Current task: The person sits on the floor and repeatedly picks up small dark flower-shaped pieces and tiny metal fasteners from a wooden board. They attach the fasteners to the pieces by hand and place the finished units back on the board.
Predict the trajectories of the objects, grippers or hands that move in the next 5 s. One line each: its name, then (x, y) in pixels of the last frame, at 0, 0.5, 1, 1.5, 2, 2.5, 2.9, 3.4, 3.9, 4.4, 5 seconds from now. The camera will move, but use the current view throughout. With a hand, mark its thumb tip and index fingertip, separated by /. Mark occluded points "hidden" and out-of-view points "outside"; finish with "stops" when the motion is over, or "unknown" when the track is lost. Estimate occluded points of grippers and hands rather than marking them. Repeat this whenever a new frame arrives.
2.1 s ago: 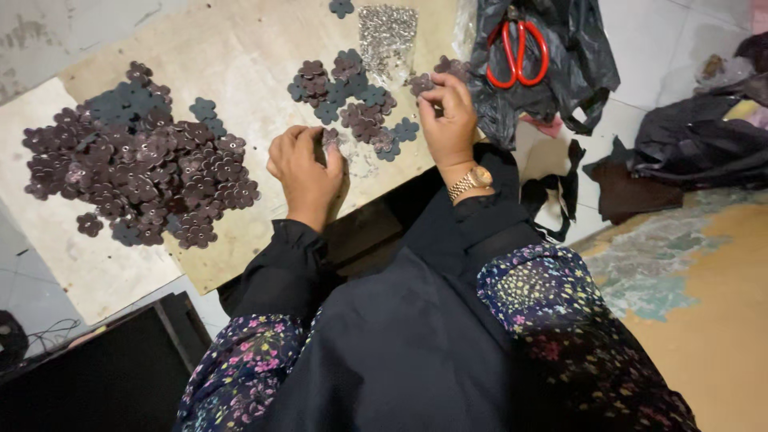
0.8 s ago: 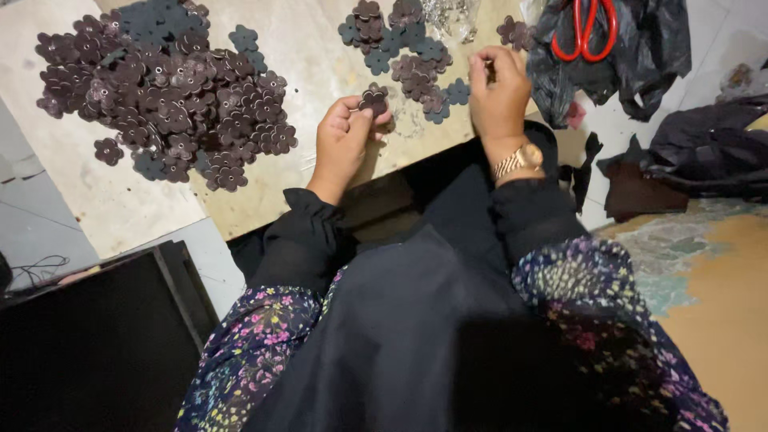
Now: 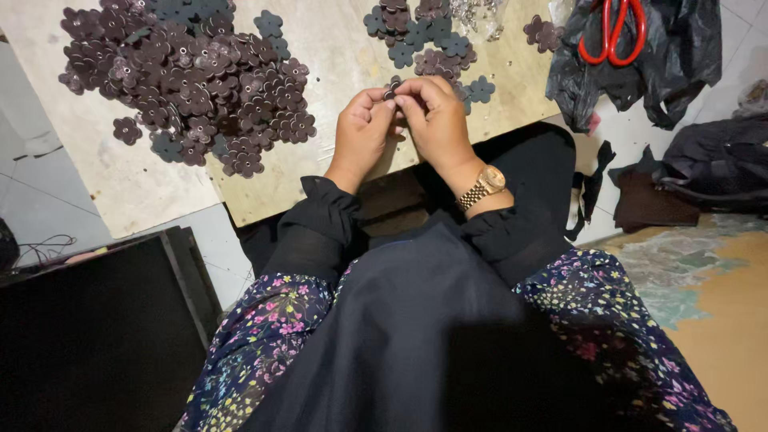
dark brown flower piece: (392, 90) (395, 88) (403, 108) (241, 58) hidden hidden hidden hidden hidden hidden hidden
dark brown flower piece: (397, 88) (397, 88) (397, 88) (397, 88) (397, 88) (379, 87) (389, 92) (399, 100) (408, 106) (401, 115) (348, 122)
left hand: (390, 103)/(395, 95) (390, 105)/(396, 96) (397, 114)/(401, 105) (243, 69)/(233, 56) (386, 93)/(374, 73) (387, 95)/(375, 77) (385, 103)/(383, 92) (391, 112)/(396, 107) (399, 119)/(405, 116) (396, 124)/(401, 120) (339, 124)/(339, 118)
right hand: (404, 98)/(402, 92) (403, 99)/(402, 97) (474, 78)/(472, 68) (503, 69)/(508, 70) (509, 68)/(510, 66) (488, 77)/(489, 68) (408, 105)/(408, 99) (408, 112)/(408, 106) (415, 117)/(418, 110) (410, 126)/(416, 109) (477, 88)/(478, 71)

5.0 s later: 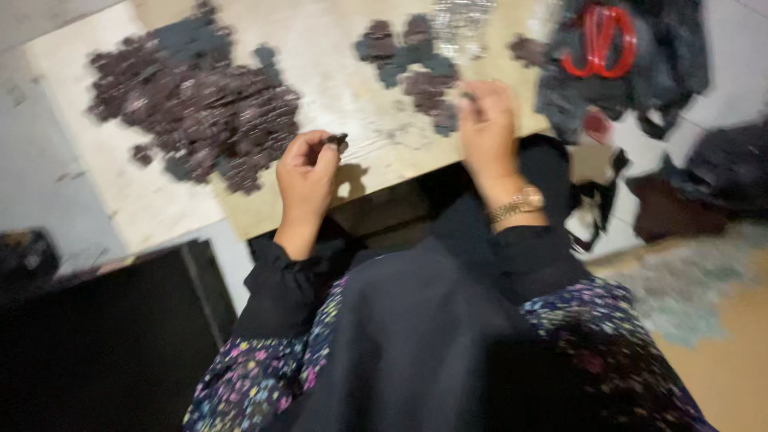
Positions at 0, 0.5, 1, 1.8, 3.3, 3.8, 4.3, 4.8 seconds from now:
dark brown flower piece: (340, 142) (182, 91) hidden hidden hidden hidden hidden hidden
left hand: (332, 144)/(332, 137) (205, 102)/(175, 82) (387, 126)/(392, 136) (371, 120)/(376, 120) (370, 126)/(379, 122) (370, 129)/(376, 124) stops
right hand: (465, 105)/(466, 89) (469, 108)/(485, 94) (431, 135)/(426, 127) (396, 121)/(400, 117) (380, 127)/(384, 123) (377, 128)/(378, 118) (383, 135)/(385, 129) (382, 128)/(391, 114)

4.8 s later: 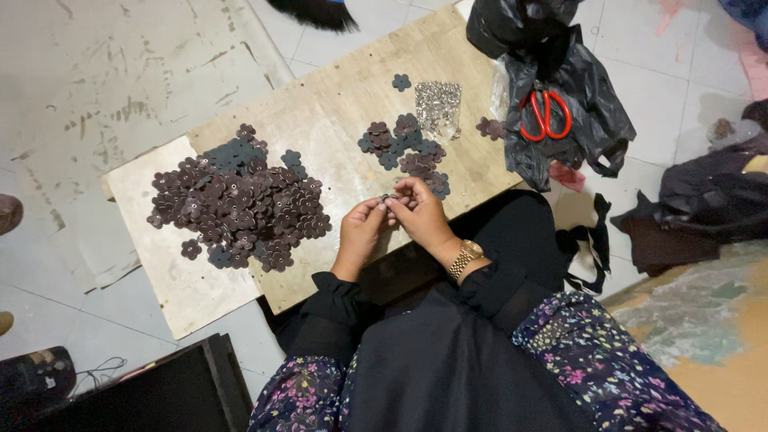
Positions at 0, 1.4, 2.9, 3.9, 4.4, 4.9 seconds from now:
dark brown flower piece: (389, 198) (388, 203) (239, 187) hidden hidden hidden
left hand: (380, 205)/(386, 200) (384, 210)/(386, 203) (251, 186)/(237, 178) (398, 168)/(367, 138) (377, 163)/(370, 154) (390, 163)/(386, 147)
right hand: (387, 201)/(393, 189) (394, 203)/(392, 195) (423, 176)/(436, 162) (459, 141)/(459, 130) (460, 141)/(464, 141) (461, 142)/(463, 138)

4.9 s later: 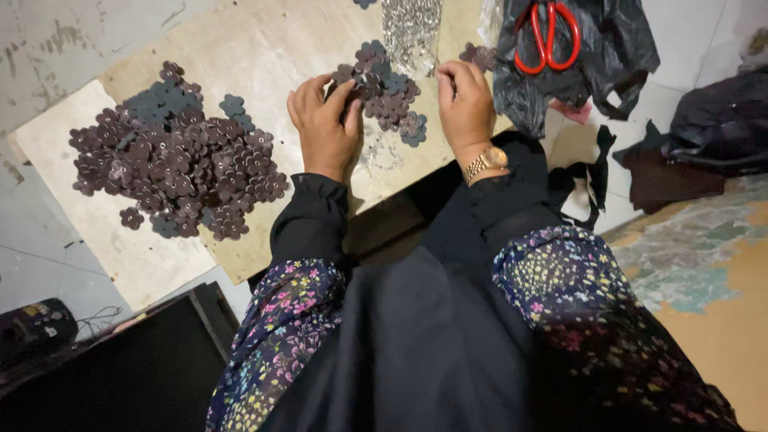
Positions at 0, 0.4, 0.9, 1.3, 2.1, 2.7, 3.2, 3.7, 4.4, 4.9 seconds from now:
dark brown flower piece: (335, 89) (341, 118) (344, 136) (352, 148) (363, 153) (360, 156) (363, 154) (354, 159) (150, 170) hidden
left hand: (356, 106)/(349, 86) (336, 129)/(337, 118) (345, 152)/(348, 141) (351, 163)/(350, 153) (356, 167)/(357, 157) (356, 160)/(359, 155) (358, 165)/(364, 158) (353, 166)/(354, 159) (155, 184)/(143, 171) (286, 133)/(272, 117)
right hand: (442, 76)/(444, 70) (412, 115)/(411, 109) (356, 145)/(353, 140) (359, 156)/(360, 151) (369, 158)/(367, 148) (368, 162)/(365, 152) (376, 160)/(373, 153) (376, 161)/(369, 154) (425, 84)/(423, 77) (425, 87)/(428, 87)

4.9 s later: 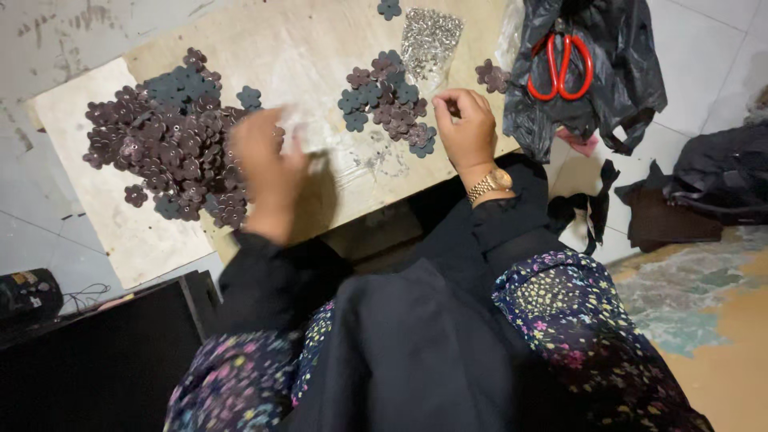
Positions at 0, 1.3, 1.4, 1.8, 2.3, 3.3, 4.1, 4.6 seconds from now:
dark brown flower piece: hidden (381, 83) (368, 99) (363, 122) (373, 140) (192, 146) hidden hidden
dark teal-backed flower piece: (355, 120) (355, 120) (355, 120) (355, 120) (355, 120) (355, 120) (352, 117) (343, 107)
left hand: (298, 130)/(287, 113) (376, 92)/(376, 81) (367, 105)/(368, 93) (360, 132)/(366, 124) (364, 155)/(367, 143) (197, 152)/(187, 141) (360, 134)/(341, 111) (340, 112)/(340, 109)
right hand: (438, 101)/(441, 102) (452, 99)/(453, 93) (451, 94)/(452, 88) (375, 134)/(373, 126) (378, 147)/(389, 129) (433, 75)/(430, 63) (462, 89)/(461, 81) (462, 92)/(464, 85)

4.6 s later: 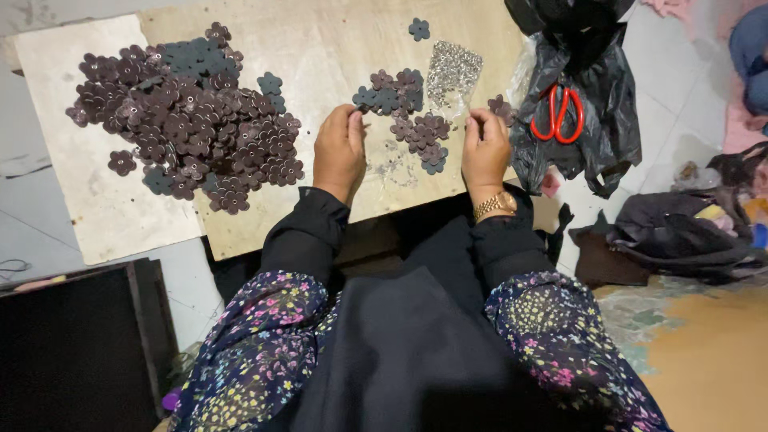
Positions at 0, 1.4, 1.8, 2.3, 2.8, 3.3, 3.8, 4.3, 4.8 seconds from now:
dark teal-backed flower piece: (359, 112) (380, 158) (383, 156) (376, 162) (377, 160) (376, 164) (377, 176) (375, 170) (213, 97)
left hand: (358, 116)/(357, 113) (374, 163)/(383, 160) (374, 161)/(384, 160) (371, 168)/(381, 165) (368, 168)/(378, 164) (369, 172)/(375, 166) (372, 178)/(377, 174) (370, 173)/(373, 168) (216, 109)/(209, 95)
right hand: (470, 119)/(473, 113) (383, 168)/(385, 164) (381, 163)/(386, 151) (378, 175)/(383, 169) (380, 166)/(384, 164) (381, 170)/(381, 167) (450, 139)/(456, 127) (447, 139)/(450, 137) (454, 136)/(456, 133)

